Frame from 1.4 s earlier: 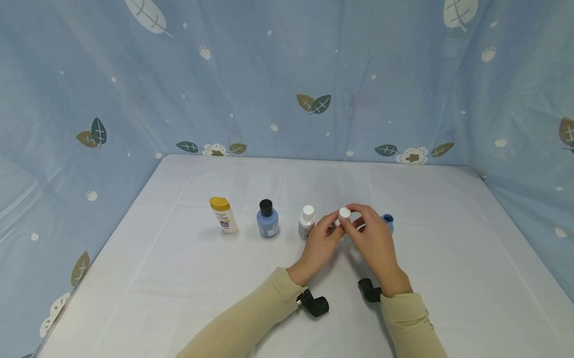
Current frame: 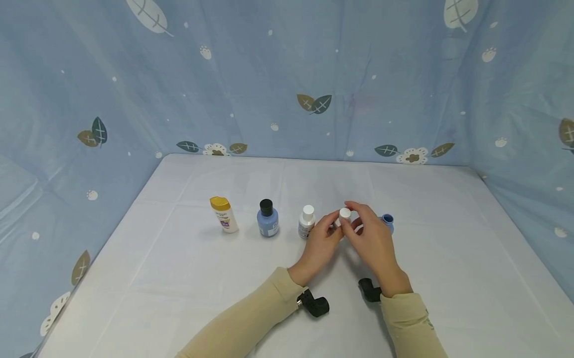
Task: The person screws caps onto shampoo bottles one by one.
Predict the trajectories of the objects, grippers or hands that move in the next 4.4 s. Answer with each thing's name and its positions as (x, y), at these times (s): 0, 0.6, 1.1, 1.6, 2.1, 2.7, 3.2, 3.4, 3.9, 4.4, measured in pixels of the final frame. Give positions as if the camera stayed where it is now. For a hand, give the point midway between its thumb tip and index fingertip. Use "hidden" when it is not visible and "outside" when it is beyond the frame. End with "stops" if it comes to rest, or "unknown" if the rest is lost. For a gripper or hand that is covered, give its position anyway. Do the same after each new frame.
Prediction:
right hand: (342, 213) (343, 215) (342, 216) (342, 214) (343, 212) (342, 215) (342, 216) (342, 216) (346, 209) (361, 205)

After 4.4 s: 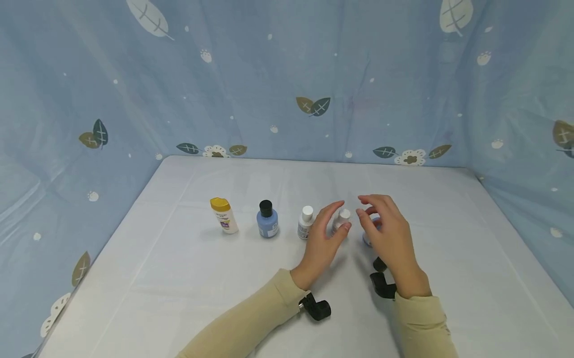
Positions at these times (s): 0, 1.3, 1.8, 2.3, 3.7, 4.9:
black bottle cap: (379, 265) (379, 265) (382, 264) (382, 262) (405, 213) (392, 210)
left hand: (347, 214) (371, 232) (381, 223) stops
right hand: (359, 206) (393, 253) (381, 262) (380, 263) (409, 211) (393, 206)

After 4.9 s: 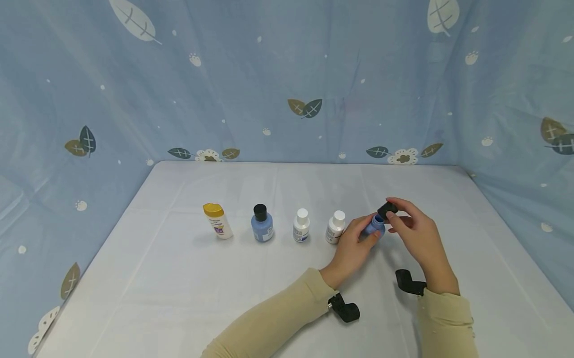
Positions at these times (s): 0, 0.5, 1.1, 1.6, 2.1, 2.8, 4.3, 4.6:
right hand: (388, 206) (384, 209) (378, 214) stops

